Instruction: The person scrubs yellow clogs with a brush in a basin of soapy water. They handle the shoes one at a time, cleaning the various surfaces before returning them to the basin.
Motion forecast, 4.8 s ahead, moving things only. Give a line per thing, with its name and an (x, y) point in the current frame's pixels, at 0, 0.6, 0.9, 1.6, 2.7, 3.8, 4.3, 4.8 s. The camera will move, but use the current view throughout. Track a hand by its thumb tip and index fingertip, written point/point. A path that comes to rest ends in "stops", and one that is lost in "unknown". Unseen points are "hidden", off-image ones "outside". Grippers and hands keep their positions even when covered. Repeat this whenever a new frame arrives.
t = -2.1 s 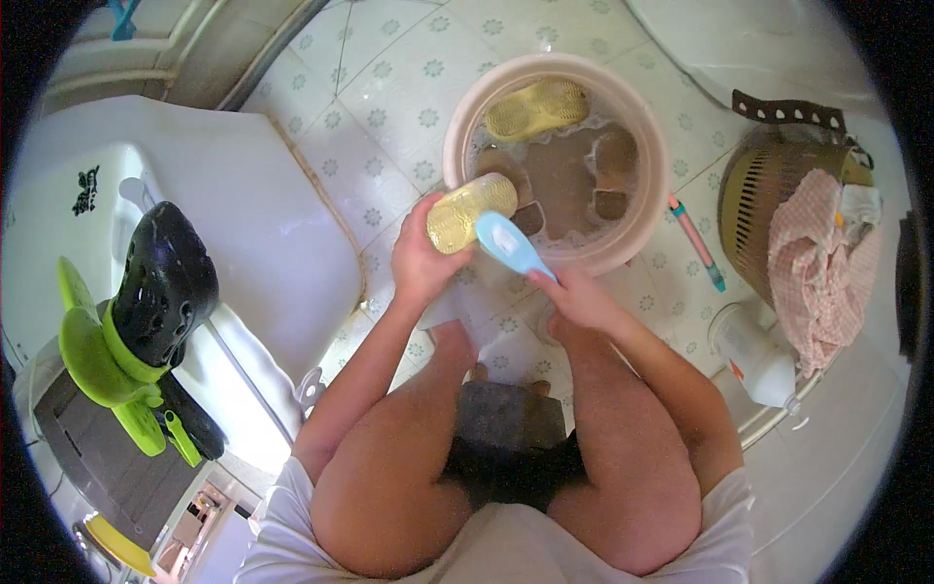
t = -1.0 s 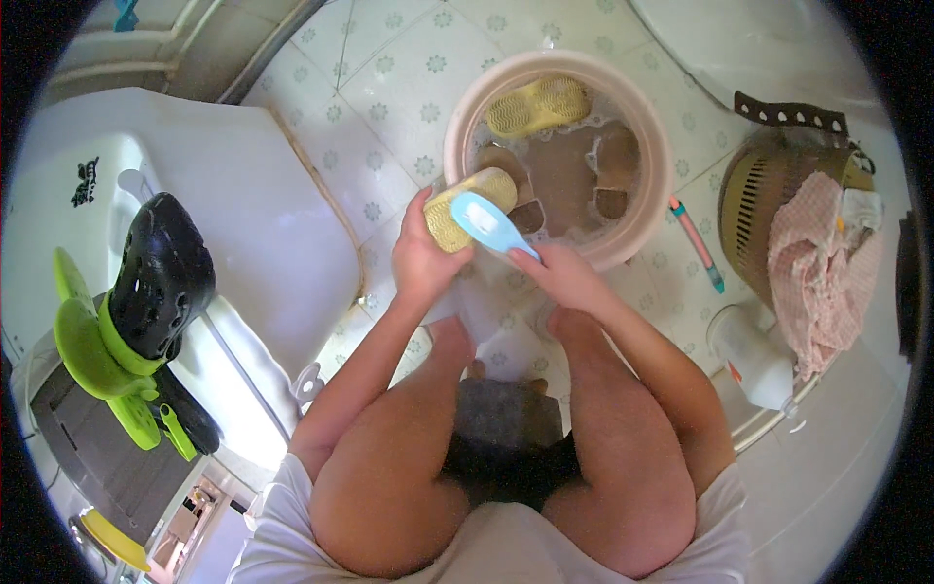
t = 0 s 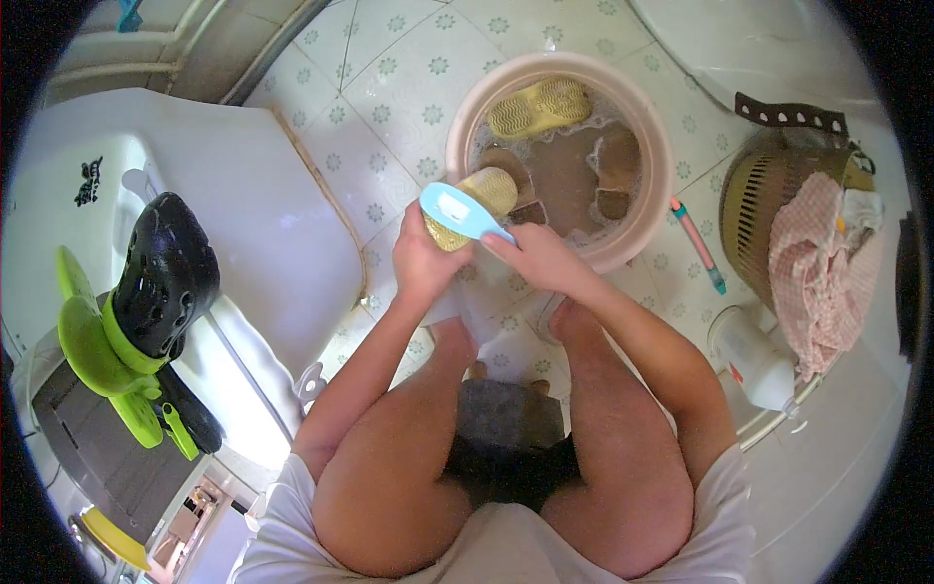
light blue scrub brush: (467, 215) (483, 201) (506, 209) (512, 218) (528, 215) (513, 168) (516, 177) (501, 201)
left hand: (471, 242)/(432, 196) (472, 244)/(432, 199) (477, 242)/(436, 198) (476, 240)/(431, 200) (480, 240)/(437, 200) (476, 237)/(434, 199) (480, 228)/(444, 197) (472, 231)/(451, 203)
right hand: (493, 243)/(504, 249) (503, 232)/(517, 244) (518, 230)/(527, 243) (524, 240)/(531, 260) (542, 235)/(545, 266) (528, 199)/(539, 238) (533, 211)/(548, 226) (525, 222)/(551, 231)

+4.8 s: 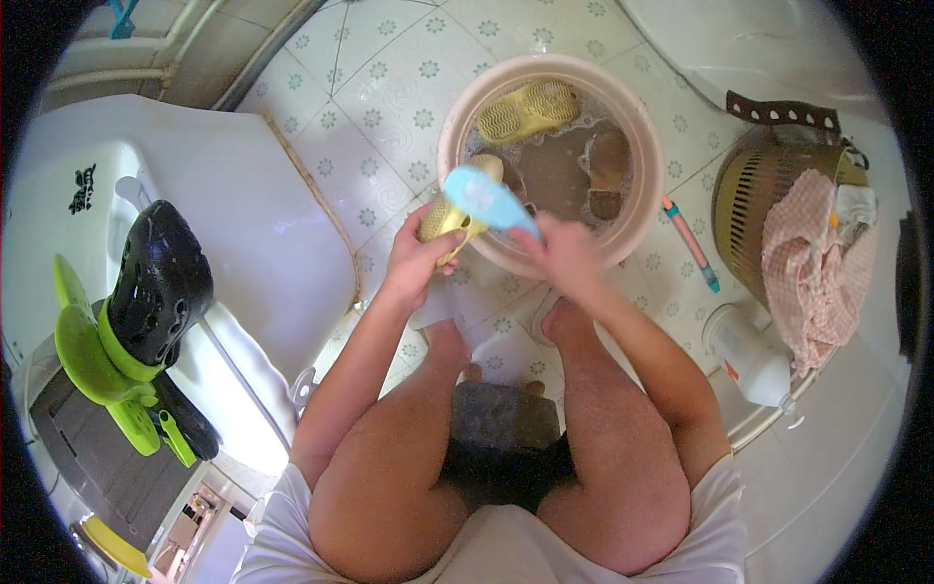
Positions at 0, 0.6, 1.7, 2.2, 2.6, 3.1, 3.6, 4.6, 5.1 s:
light blue scrub brush: (492, 204) (478, 213) (505, 159) (513, 159) (490, 181) (500, 170) (475, 198) (506, 164) (484, 177)
left hand: (463, 235)/(442, 206) (459, 232)/(440, 207) (445, 230)/(442, 208) (448, 229)/(445, 208) (452, 228)/(446, 205) (456, 230)/(444, 204) (465, 239)/(440, 207) (460, 236)/(441, 201) (430, 231)/(432, 207)
right hand: (516, 225)/(542, 233) (502, 232)/(528, 240) (515, 195)/(524, 214) (521, 191)/(539, 212) (509, 214)/(534, 225) (503, 214)/(530, 227) (496, 226)/(531, 236) (509, 205)/(528, 224) (511, 195)/(524, 218)

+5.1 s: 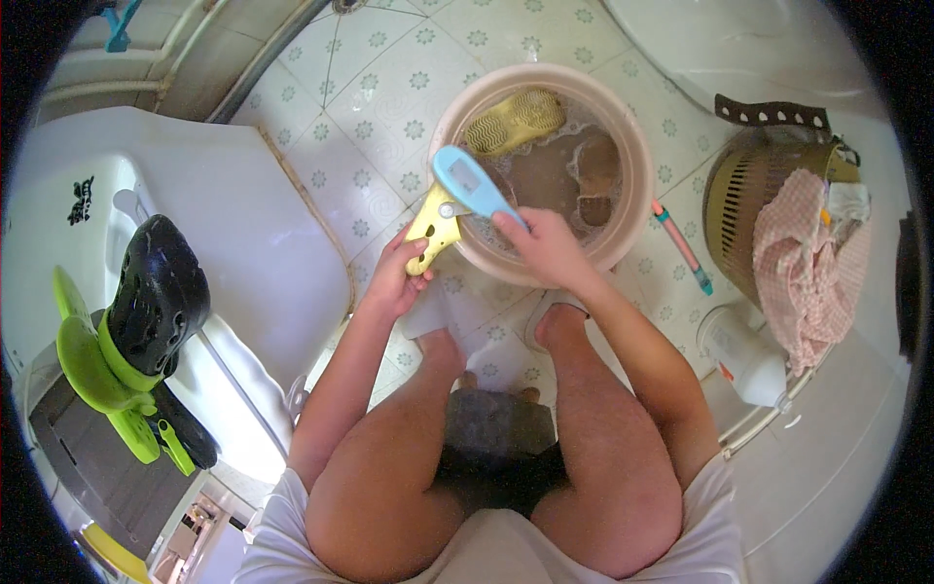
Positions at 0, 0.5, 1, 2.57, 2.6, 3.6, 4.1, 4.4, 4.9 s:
yellow clog: (438, 220) (445, 219) (447, 213) (440, 207) (438, 209) (447, 196) (452, 206) (452, 215) (456, 207)
light blue scrub brush: (476, 187) (467, 190) (464, 216) (484, 196) (477, 206) (443, 248) (463, 208) (478, 198) (513, 185)
left hand: (424, 241)/(426, 217) (424, 222)/(439, 219) (414, 222)/(439, 213) (411, 226)/(430, 226) (411, 225)/(430, 225) (423, 230)/(438, 227) (426, 228)/(439, 227) (422, 217)/(443, 210) (449, 226)/(429, 178)
right hand: (502, 205)/(516, 226) (490, 222)/(522, 234) (489, 237)/(517, 247) (491, 244)/(513, 250) (492, 241)/(514, 247) (475, 254)/(499, 258) (485, 239)/(511, 244) (499, 224)/(524, 240) (536, 219)/(546, 255)

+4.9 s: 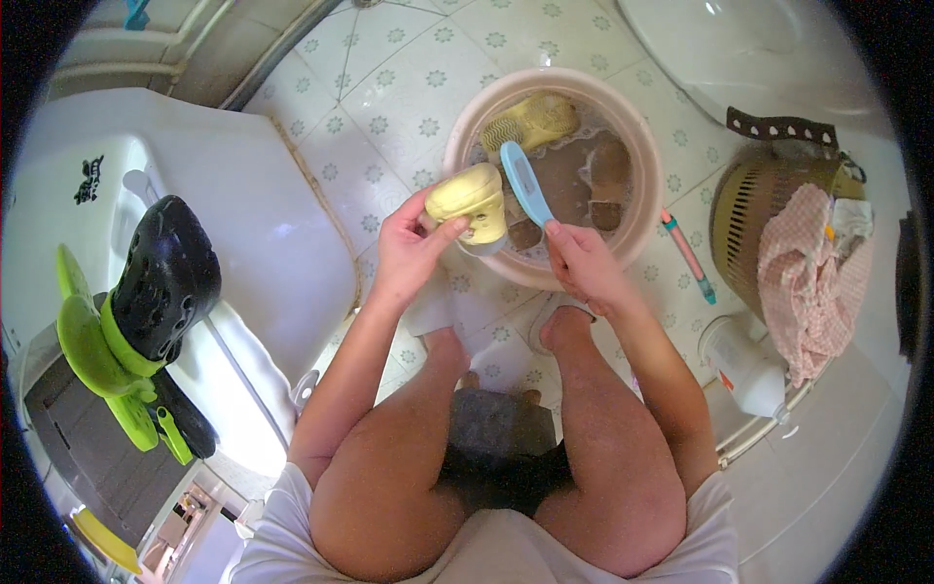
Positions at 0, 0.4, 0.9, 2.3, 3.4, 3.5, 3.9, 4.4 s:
yellow clog: (470, 206) (453, 219) (446, 219) (462, 225) (463, 226) (459, 226) (457, 225) (448, 223)
light blue scrub brush: (527, 187) (511, 222) (496, 218) (505, 200) (501, 195) (520, 229) (494, 198) (500, 214)
left hand: (462, 225)/(443, 176) (440, 203)/(410, 179) (467, 245)/(417, 181) (469, 260)/(440, 185) (464, 259)/(444, 182) (467, 255)/(440, 181) (467, 249)/(439, 184) (468, 246)/(436, 186)
right hand: (548, 221)/(556, 257) (528, 248)/(536, 278) (512, 245)/(518, 265) (521, 232)/(531, 241) (519, 229)/(528, 243) (534, 252)/(540, 265) (511, 231)/(520, 250) (521, 244)/(526, 275)

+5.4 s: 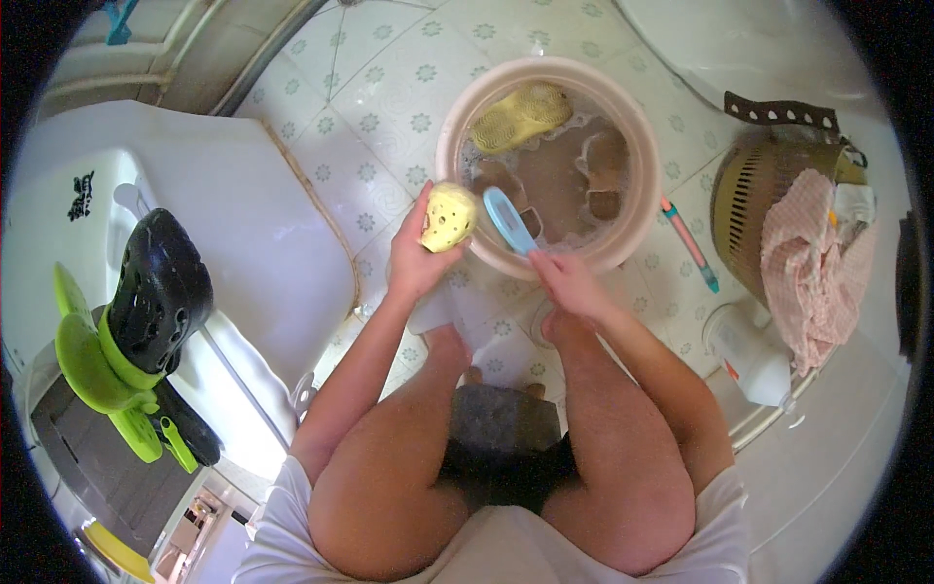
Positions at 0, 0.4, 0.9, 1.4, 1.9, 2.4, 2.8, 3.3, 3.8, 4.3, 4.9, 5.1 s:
yellow clog: (448, 218) (456, 220) (460, 220) (461, 220) (464, 221) (465, 220) (467, 220) (455, 216) (455, 215) (452, 212) (441, 208) (454, 222)
light blue scrub brush: (511, 223) (488, 189) (495, 199) (502, 201) (501, 197) (519, 203) (488, 191) (501, 208) (510, 208) (519, 226) (499, 225) (491, 173)
left hand: (466, 241)/(430, 180) (462, 243)/(437, 179) (463, 246)/(441, 179) (461, 244)/(437, 181) (460, 248)/(441, 189) (455, 252)/(440, 191) (455, 251)/(441, 191) (466, 244)/(435, 183) (467, 245)/(431, 184) (471, 237)/(435, 187) (460, 211)/(437, 186) (467, 219)/(470, 209)
right hand: (525, 247)/(527, 269) (508, 220)/(520, 241) (517, 225)/(534, 237) (523, 228)/(542, 242) (525, 207)/(554, 222) (541, 216)/(575, 229) (515, 215)/(543, 226) (523, 236)/(538, 247) (526, 237)/(536, 253) (532, 249)/(540, 272) (514, 251)/(519, 258) (511, 211)/(519, 224)

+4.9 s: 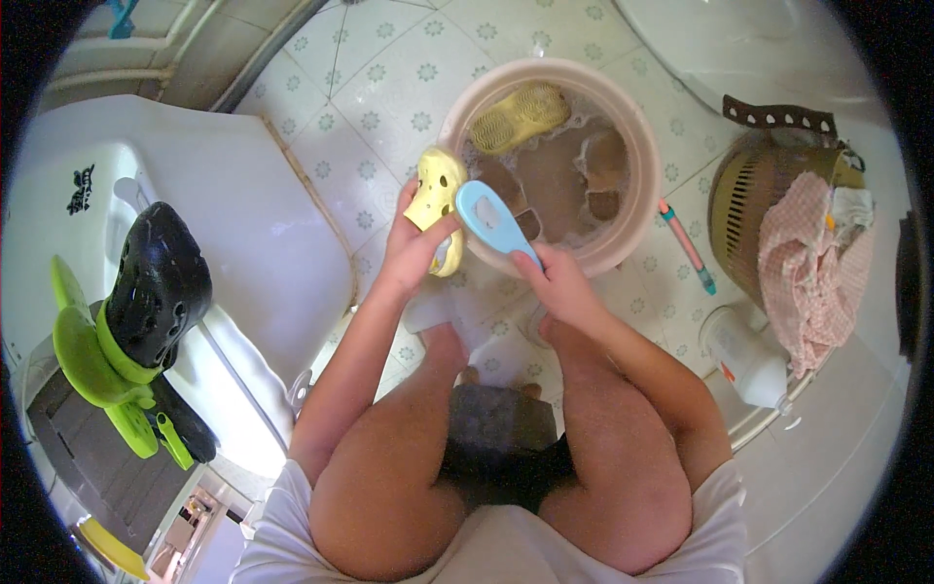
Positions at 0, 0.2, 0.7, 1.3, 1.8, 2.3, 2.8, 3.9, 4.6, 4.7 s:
yellow clog: (438, 206) (451, 220) (460, 225) (457, 233) (454, 237) (459, 233) (462, 231) (464, 226) (458, 234) (465, 228)
light blue scrub brush: (496, 223) (488, 172) (496, 188) (492, 211) (487, 213) (495, 204) (500, 201) (511, 194) (492, 211) (506, 189)
left hand: (457, 209)/(434, 185) (464, 218)/(467, 208) (462, 222)/(453, 184) (476, 239)/(454, 194) (474, 241)/(460, 195) (480, 241)/(460, 195) (475, 244)/(464, 200) stops
right hand: (511, 250)/(516, 257) (508, 210)/(516, 223) (518, 222)/(517, 242) (511, 236)/(529, 245) (510, 239)/(539, 246) (513, 237)/(544, 247) (514, 238)/(543, 248) (522, 232)/(536, 246) (514, 235)/(519, 252) (519, 226)/(524, 246)

